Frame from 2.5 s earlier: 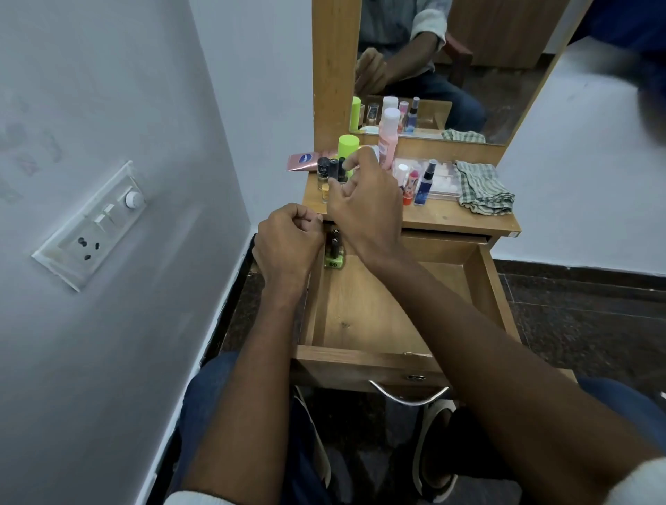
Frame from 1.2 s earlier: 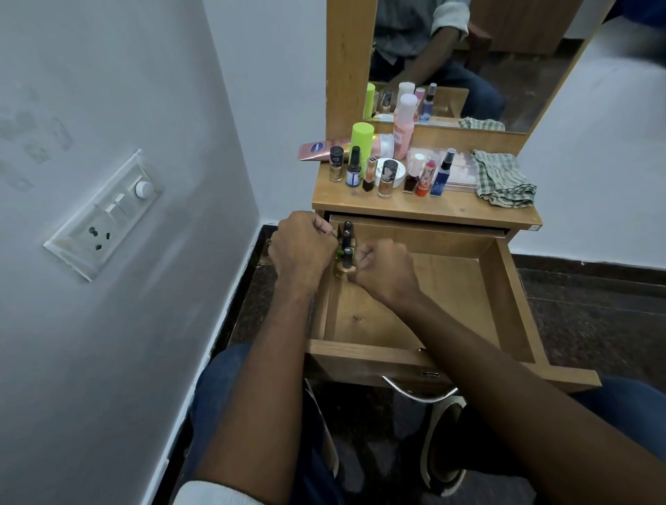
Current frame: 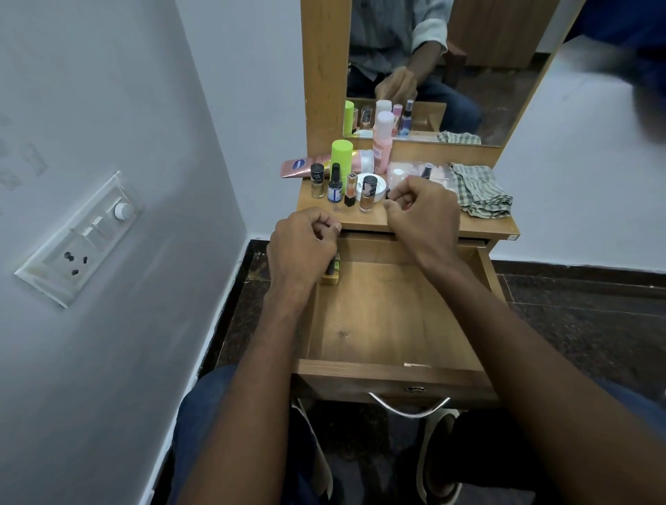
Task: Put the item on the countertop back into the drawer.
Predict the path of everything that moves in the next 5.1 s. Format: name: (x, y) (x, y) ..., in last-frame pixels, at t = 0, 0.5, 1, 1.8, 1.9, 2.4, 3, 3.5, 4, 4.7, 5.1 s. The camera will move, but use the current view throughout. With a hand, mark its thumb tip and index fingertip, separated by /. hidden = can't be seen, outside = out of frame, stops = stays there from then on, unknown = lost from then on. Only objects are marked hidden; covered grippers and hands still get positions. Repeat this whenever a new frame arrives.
glitter nail polish with black cap: (317, 181) (317, 181) (312, 173) (351, 273) (356, 275) (345, 258) (345, 250) stops
brown nail polish with black cap: (368, 194) (368, 194) (368, 194) (368, 194) (368, 194) (368, 194) (368, 194) (367, 188) (361, 231) (346, 265) (345, 265)
left hand: (337, 224)/(338, 226) (322, 221)/(324, 222) (305, 219)/(312, 219) (313, 238)/(321, 237) (317, 239)/(325, 238) (322, 245)/(329, 246) (319, 241)/(327, 240) (320, 228)/(329, 229) (319, 226)/(327, 227) (323, 235)/(330, 233) (323, 235)/(331, 234)
right hand: (389, 202)/(388, 199) (357, 184)/(370, 161) (314, 181)/(318, 162) (354, 279)/(353, 269) (358, 284)/(357, 274) (345, 270)/(351, 271) (360, 256)/(356, 257) (361, 195)/(372, 165) (356, 243)/(360, 226) (352, 281)/(353, 258) (352, 267)/(360, 251)

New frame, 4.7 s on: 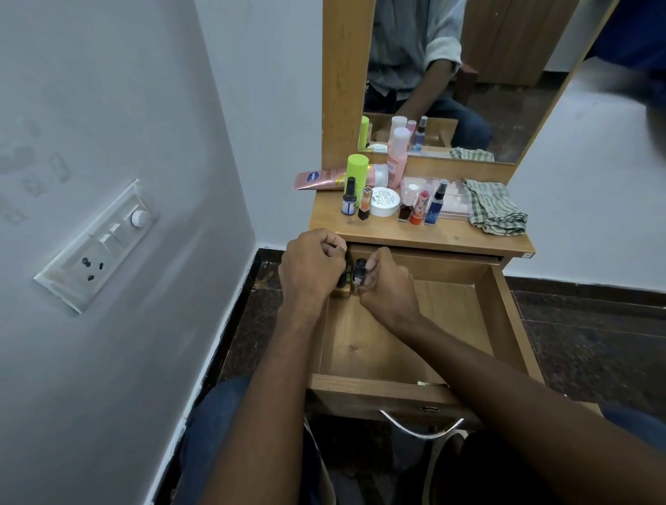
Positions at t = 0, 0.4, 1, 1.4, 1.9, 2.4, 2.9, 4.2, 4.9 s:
red lip balm with pink cap: (419, 207) (419, 207) (419, 207) (421, 203) (396, 246) (363, 293) (362, 292) (359, 287) (360, 284)
small blue spray bottle: (435, 204) (435, 204) (435, 204) (437, 201) (411, 244) (377, 289) (390, 274) (366, 295) (365, 295)
left hand: (337, 247)/(345, 246) (337, 248)/(345, 247) (342, 239)/(349, 238) (345, 240)/(351, 240) (350, 245)/(354, 246) (363, 283)/(367, 266) (362, 287)/(367, 284) (357, 288)/(365, 259) (346, 272)/(357, 262)
right hand: (364, 294)/(366, 272) (365, 281)/(374, 264) (415, 207)/(447, 177) (412, 208)/(428, 192) (392, 258)/(395, 244) (363, 303)/(364, 296) (385, 287)/(382, 283) (369, 314)/(368, 306) (368, 316)/(367, 306)

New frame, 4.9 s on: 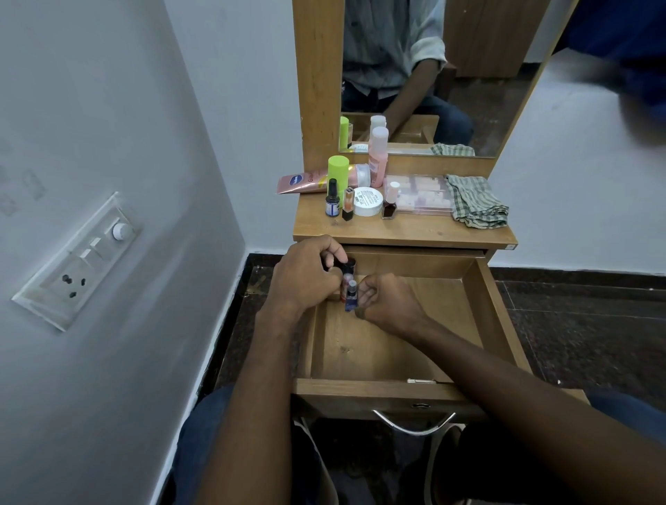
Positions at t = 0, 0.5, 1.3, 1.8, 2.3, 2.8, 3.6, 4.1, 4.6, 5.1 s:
dark red nail polish with white cap: (390, 201) (390, 201) (391, 203) (330, 300) (326, 307) (328, 295) stops
copper and black lipstick: (348, 204) (348, 204) (348, 204) (348, 204) (348, 204) (348, 204) (348, 201) (355, 223) (342, 319) (328, 312)
left hand: (333, 274)/(343, 263) (323, 264)/(338, 257) (329, 261)/(347, 253) (306, 249)/(319, 234) (304, 242)/(316, 237) (308, 242)/(320, 239) (312, 242)/(325, 237) stops
right hand: (358, 316)/(356, 306) (382, 273)/(377, 271) (386, 212)/(394, 205) (328, 307)/(329, 296) (322, 311)/(325, 295) (325, 296)/(328, 284) (343, 202)/(356, 193) (354, 224)/(360, 222) (347, 322)/(340, 321) (329, 315)/(328, 310)

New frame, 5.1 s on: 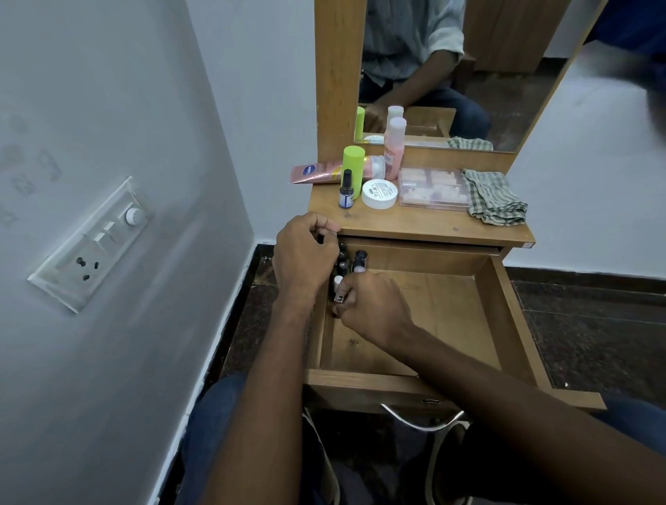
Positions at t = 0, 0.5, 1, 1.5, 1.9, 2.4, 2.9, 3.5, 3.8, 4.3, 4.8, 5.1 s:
blue-labelled bottle with tall black cap: (346, 191) (346, 191) (346, 191) (346, 184) (351, 189) (361, 309) (354, 310) (349, 304) stops
right hand: (339, 308)/(338, 303) (337, 304)/(336, 306) (340, 279)/(350, 286) (337, 189)/(358, 200) (343, 187)/(355, 194) (353, 319)/(364, 322) (351, 320)/(367, 323) (369, 320)/(375, 315) (364, 318)/(364, 313) (376, 249)/(372, 252) (343, 175)/(365, 170) (341, 177)/(362, 173)

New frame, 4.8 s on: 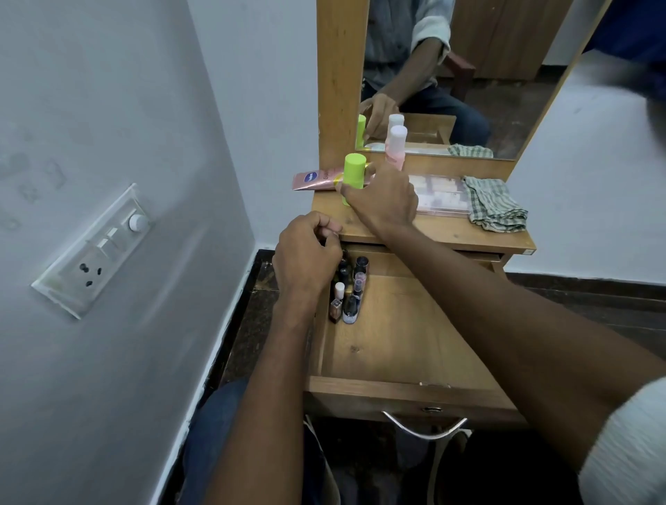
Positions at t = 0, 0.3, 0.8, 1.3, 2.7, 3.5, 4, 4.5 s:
lime green bottle: (354, 176) (351, 180) (364, 203) (386, 278) (381, 272) stops
round white cream jar: (381, 200) (381, 200) (381, 200) (381, 200) (375, 199) (366, 328) (343, 361) (345, 360)
right hand: (344, 182)/(366, 177) (343, 183)/(363, 180) (354, 212)/(373, 214) (378, 288)/(398, 290) (369, 206)/(386, 192) (370, 350)/(374, 314) (357, 367)/(349, 356) (354, 268)/(362, 280)

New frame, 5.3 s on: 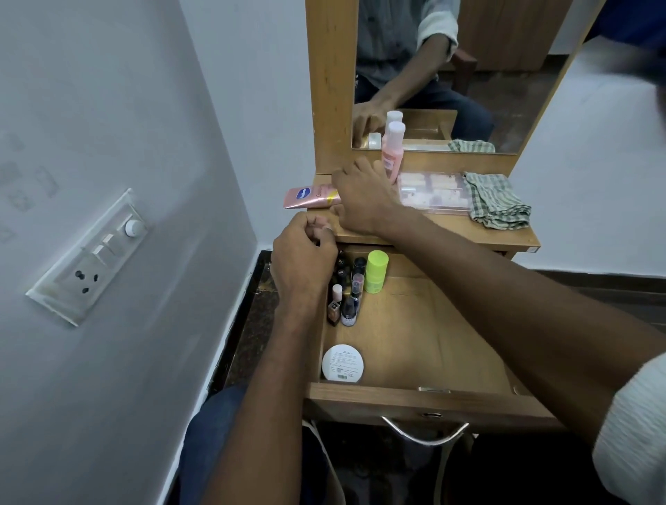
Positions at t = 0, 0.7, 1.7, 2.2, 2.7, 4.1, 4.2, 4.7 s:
pink Vaseline tube: (327, 196) (403, 263) (505, 369) (486, 352) stops
left hand: (322, 224)/(326, 223) (397, 242)/(388, 267) (470, 363)/(466, 355) (427, 280)/(416, 283) (387, 223)/(387, 208) (345, 218)/(346, 204) (340, 221)/(344, 207) (298, 248)/(309, 240)
right hand: (335, 203)/(339, 181) (412, 248)/(424, 246) (470, 325)/(475, 325) (431, 281)/(431, 282) (391, 175)/(409, 164) (359, 199)/(349, 190) (349, 208)/(342, 200) (320, 245)/(315, 251)

